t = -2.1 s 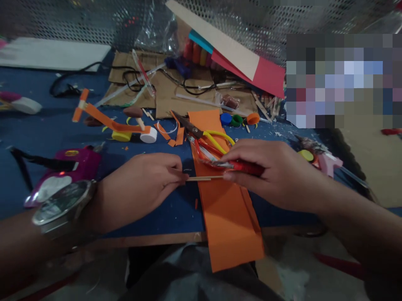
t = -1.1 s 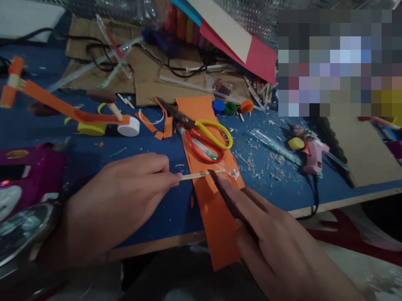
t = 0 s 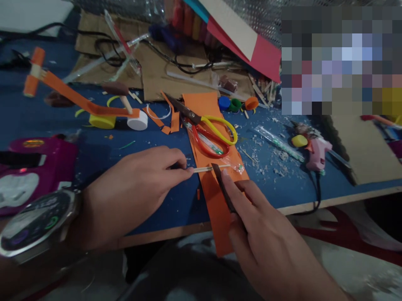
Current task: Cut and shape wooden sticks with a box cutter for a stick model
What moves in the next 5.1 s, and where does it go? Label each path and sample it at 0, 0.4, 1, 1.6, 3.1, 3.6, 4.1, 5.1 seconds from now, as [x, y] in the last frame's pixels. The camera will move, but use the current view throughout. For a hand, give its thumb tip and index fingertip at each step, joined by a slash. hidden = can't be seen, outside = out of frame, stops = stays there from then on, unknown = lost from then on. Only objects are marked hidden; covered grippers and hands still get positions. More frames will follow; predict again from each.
red and black box cutter: [229, 201] [232, 207] [227, 211] [232, 215] [230, 216] [234, 214] [229, 211] [227, 206]
left hand: [171, 173]/[188, 181] [176, 173]/[189, 180] [174, 174]/[191, 178] [173, 175]/[190, 180] [183, 173]/[190, 182] [181, 175]/[190, 182] [175, 180]/[187, 186] [189, 197]/[185, 188]
right hand: [236, 217]/[220, 173] [238, 225]/[222, 177] [228, 231]/[217, 180] [228, 226]/[214, 178] [231, 228]/[218, 177] [234, 223]/[221, 175] [231, 219]/[217, 174] [232, 211]/[214, 172]

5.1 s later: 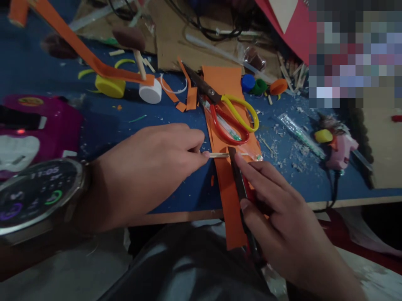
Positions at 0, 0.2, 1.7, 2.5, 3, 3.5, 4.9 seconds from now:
left hand: [204, 180]/[198, 172] [202, 172]/[198, 172] [208, 185]/[198, 173] [207, 173]/[199, 174] [200, 162]/[196, 173] [187, 156]/[195, 169] [188, 155]/[197, 170]

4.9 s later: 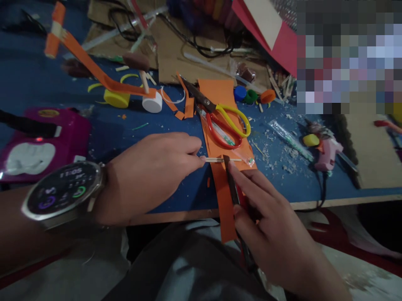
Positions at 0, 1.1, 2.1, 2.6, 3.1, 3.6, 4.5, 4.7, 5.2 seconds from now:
red and black box cutter: [237, 199] [280, 162] [267, 84] [294, 84] [280, 96] [271, 107] [244, 132] [264, 114] [257, 123]
thin wooden stick: [220, 159] [224, 158] [213, 155] [255, 123] [239, 113] [233, 110] [230, 101] [228, 104] [226, 105]
thin wooden stick: [210, 161] [211, 161] [200, 158] hidden hidden hidden hidden hidden hidden
left hand: [186, 158]/[194, 172] [192, 157]/[200, 163] [200, 155]/[200, 153] [256, 127]/[245, 147] [244, 121]/[230, 147] [238, 118]/[222, 141] [233, 115]/[220, 128] [233, 114]/[220, 127] [232, 112]/[219, 115]
right hand: [237, 204]/[223, 162] [276, 168]/[274, 133] [266, 107]/[264, 51] [298, 77]/[277, 77] [278, 111]/[261, 93] [264, 127]/[254, 100] [245, 141]/[240, 120] [257, 130]/[251, 103] [255, 137]/[241, 111]

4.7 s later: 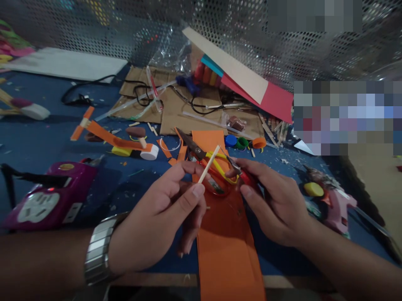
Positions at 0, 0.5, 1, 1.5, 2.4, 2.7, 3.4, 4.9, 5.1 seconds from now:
red and black box cutter: [244, 176] [237, 185] [235, 188] [235, 189] [235, 190] [235, 190] [235, 188] hidden hidden
thin wooden stick: [207, 167] [207, 167] [206, 167] [206, 167] [206, 168] [206, 168] [206, 163] [192, 223] [195, 220]
left hand: [209, 180]/[202, 185] [208, 178]/[204, 172] [209, 178]/[204, 172] [208, 176]/[206, 173] [208, 179]/[206, 176] [209, 180]/[211, 176] [209, 175]/[212, 163] [181, 278]/[181, 233] [187, 276]/[183, 232]
right hand: [240, 189]/[230, 166] [237, 196]/[219, 174] [237, 199]/[216, 179] [237, 200]/[218, 180] [236, 200]/[216, 180] [237, 201]/[215, 177] [239, 197]/[217, 175] [213, 278]/[190, 228] [209, 270]/[190, 224]

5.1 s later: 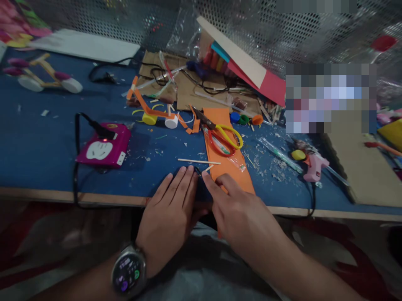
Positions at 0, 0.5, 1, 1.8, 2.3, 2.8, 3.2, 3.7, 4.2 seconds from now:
right hand: [219, 202]/[203, 175] [219, 202]/[205, 177] [219, 203]/[205, 178] [218, 202]/[204, 177] [217, 204]/[203, 175] [222, 211]/[207, 179] [216, 203]/[204, 175] [212, 200]/[201, 172] [212, 200]/[201, 172]

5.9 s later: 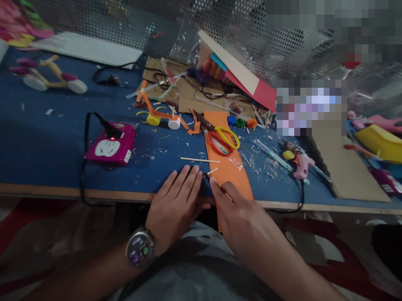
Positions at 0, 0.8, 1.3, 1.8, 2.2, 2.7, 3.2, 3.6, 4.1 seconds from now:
red and black box cutter: [210, 183] [212, 184] [212, 185] hidden hidden hidden [253, 155] [259, 150] [248, 141]
thin wooden stick: [212, 171] [211, 168] [211, 173] [209, 169] [210, 166] [211, 165] [204, 172] [212, 165] [235, 144]
left hand: [209, 200]/[202, 173] [208, 200]/[202, 173] [208, 199]/[202, 172] [207, 199]/[202, 172] [205, 197]/[201, 172] [207, 199]/[201, 172] [194, 179]/[195, 174] [198, 170]/[199, 168] [224, 141]/[218, 151]
right hand: [223, 207]/[208, 180] [218, 200]/[206, 174] [230, 216]/[211, 185] [221, 204]/[207, 177] [216, 198]/[204, 172] [221, 192]/[206, 168] [257, 158]/[248, 146] [254, 150]/[243, 143] [240, 147]/[244, 160]

